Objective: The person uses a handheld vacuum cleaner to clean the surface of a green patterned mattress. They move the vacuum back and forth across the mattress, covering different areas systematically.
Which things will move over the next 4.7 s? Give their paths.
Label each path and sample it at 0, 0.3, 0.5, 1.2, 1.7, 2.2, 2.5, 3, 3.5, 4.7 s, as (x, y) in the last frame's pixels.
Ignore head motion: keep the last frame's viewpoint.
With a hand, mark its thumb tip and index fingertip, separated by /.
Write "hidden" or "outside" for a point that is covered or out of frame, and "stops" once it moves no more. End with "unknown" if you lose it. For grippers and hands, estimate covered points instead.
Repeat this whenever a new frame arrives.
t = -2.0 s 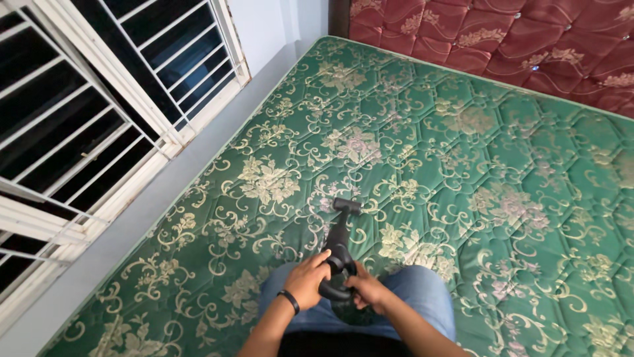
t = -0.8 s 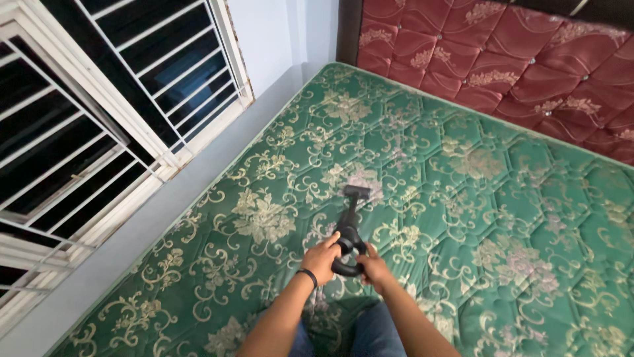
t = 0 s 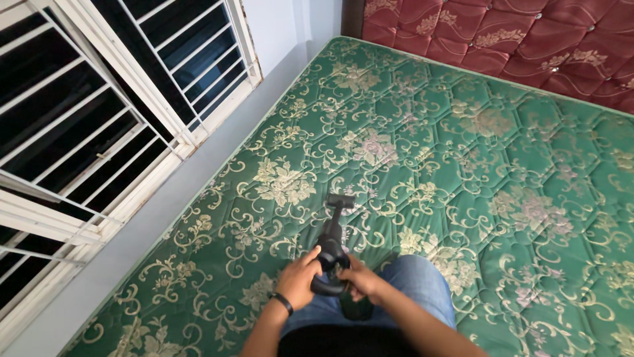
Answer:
black handheld vacuum cleaner: (331, 245) (329, 235) (334, 224) (348, 175) (337, 195) (314, 235) (307, 242) (319, 217) (336, 168) (293, 244)
left hand: (313, 282)/(317, 274) (312, 272)/(315, 264) (317, 258)/(321, 250) (335, 202)/(341, 194) (325, 226)/(327, 218) (299, 273)/(301, 265) (293, 283)/(295, 276) (306, 251)/(308, 244) (324, 194)/(331, 186) (281, 289)/(282, 278)
right hand: (339, 274)/(341, 256) (337, 266)/(338, 248) (342, 254)/(345, 239) (360, 199)/(364, 190) (348, 218)/(348, 205) (324, 263)/(325, 248) (319, 273)/(319, 256) (333, 247)/(333, 233) (349, 191)/(351, 184) (308, 274)/(307, 268)

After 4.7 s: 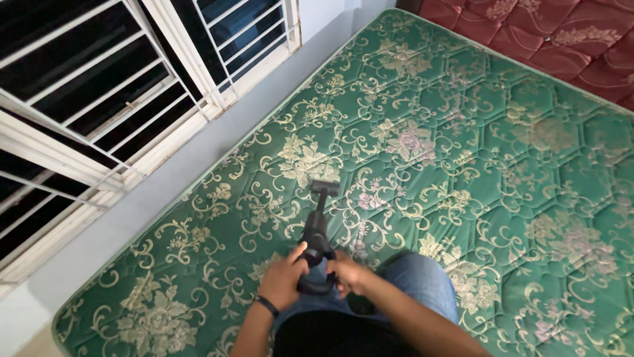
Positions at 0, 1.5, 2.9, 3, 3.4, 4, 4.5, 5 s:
black handheld vacuum cleaner: (316, 236) (356, 163) (359, 147) (361, 147) (363, 153) (319, 189) (288, 211) (317, 162)
left hand: (299, 283)/(302, 273) (339, 194)/(339, 188) (354, 179)/(357, 163) (359, 176)/(359, 155) (356, 168)/(351, 169) (305, 199)/(304, 198) (269, 225)/(273, 228) (303, 171)/(308, 172)
right hand: (327, 269)/(326, 261) (365, 195)/(365, 192) (372, 169)/(368, 162) (375, 164)/(371, 160) (377, 168)/(375, 167) (324, 213)/(327, 220) (289, 230)/(296, 246) (323, 183)/(323, 187)

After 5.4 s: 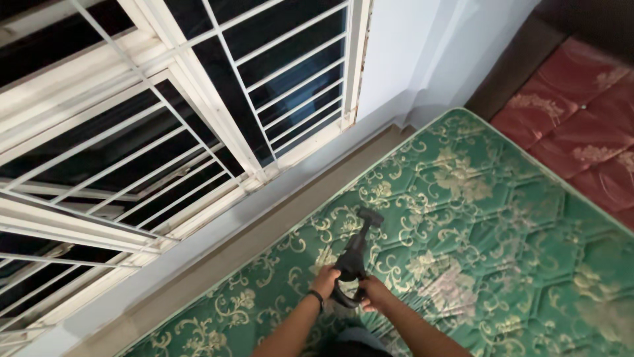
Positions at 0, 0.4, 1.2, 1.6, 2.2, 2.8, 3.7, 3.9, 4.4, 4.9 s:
black handheld vacuum cleaner: (352, 258) (358, 239) (307, 280) (263, 305) (291, 269) (337, 218) (341, 212) (332, 218) (310, 219) (314, 209)
left hand: (340, 268)/(341, 265) (347, 248)/(347, 245) (291, 290)/(294, 285) (240, 317)/(250, 310) (270, 275)/(274, 270) (320, 223)/(326, 221) (325, 218)/(328, 217) (315, 225)/(319, 221) (291, 219)/(295, 222) (299, 207)/(304, 212)
right hand: (359, 281)/(357, 281) (367, 257)/(364, 251) (311, 306)/(312, 297) (261, 333)/(263, 331) (289, 291)/(294, 286) (339, 241)/(336, 234) (345, 232)/(345, 224) (335, 239)/(333, 233) (305, 237)/(306, 240) (307, 224)/(308, 230)

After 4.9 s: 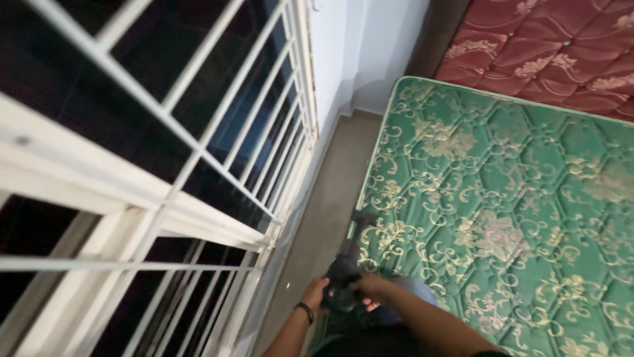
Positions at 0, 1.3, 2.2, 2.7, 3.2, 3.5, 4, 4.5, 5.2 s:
black handheld vacuum cleaner: (345, 266) (391, 192) (375, 181) (366, 193) (363, 197) (365, 207) (365, 228) (363, 222) (345, 286)
left hand: (331, 275)/(338, 276) (378, 206)/(377, 203) (363, 197)/(364, 203) (355, 207)/(360, 220) (351, 213)/(353, 226) (356, 219)/(356, 232) (358, 238)/(354, 252) (360, 223)/(357, 236) (346, 297)/(345, 309)
right hand: (348, 286)/(350, 289) (404, 211)/(400, 213) (390, 209)/(384, 214) (375, 227)/(371, 233) (369, 233)/(363, 238) (374, 244)/(366, 244) (375, 274)/(365, 272) (369, 257)/(361, 260) (355, 338)/(347, 337)

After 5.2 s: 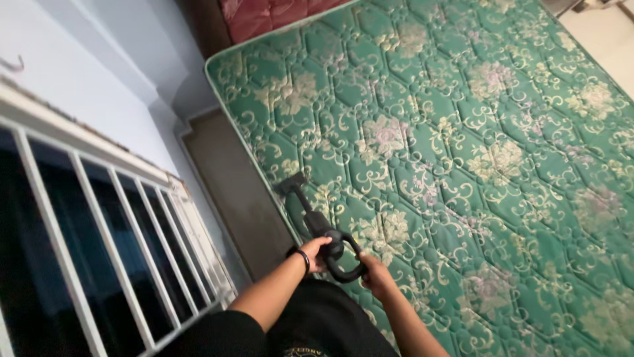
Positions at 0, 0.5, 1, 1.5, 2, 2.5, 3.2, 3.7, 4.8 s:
black handheld vacuum cleaner: (324, 231) (305, 213) (279, 169) (258, 139) (267, 156) (287, 199) (281, 187) (268, 160) (266, 165)
left hand: (332, 237)/(339, 245) (314, 227)/(315, 230) (286, 178)/(286, 179) (265, 144)/(265, 145) (272, 161)/(272, 164) (294, 209)/(303, 219) (287, 195)/(296, 206) (272, 168)/(280, 178) (269, 172)/(285, 182)
right hand: (363, 254)/(358, 260) (345, 230)/(338, 236) (315, 183)/(309, 191) (293, 154)/(292, 162) (301, 170)/(297, 178) (322, 218)/(318, 225) (316, 205)/(312, 211) (300, 180)/(300, 188) (298, 188)/(295, 188)

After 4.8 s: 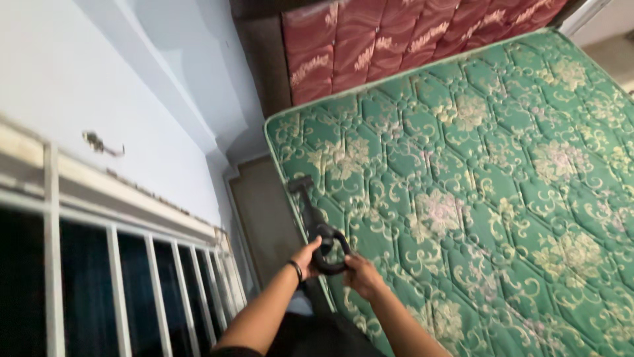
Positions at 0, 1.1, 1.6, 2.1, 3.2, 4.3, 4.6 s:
black handheld vacuum cleaner: (317, 228) (295, 160) (324, 205) (348, 239) (328, 152) (372, 234) (399, 261)
left hand: (320, 235)/(333, 246) (296, 166)/(302, 176) (328, 213)/(333, 225) (354, 251)/(361, 269) (327, 159)/(332, 173) (381, 234)/(379, 248) (411, 265)/(401, 283)
right hand: (348, 257)/(345, 256) (321, 188)/(322, 184) (351, 239)/(354, 233) (380, 280)/(377, 272) (348, 188)/(350, 179) (404, 272)/(401, 277) (435, 306)/(432, 310)

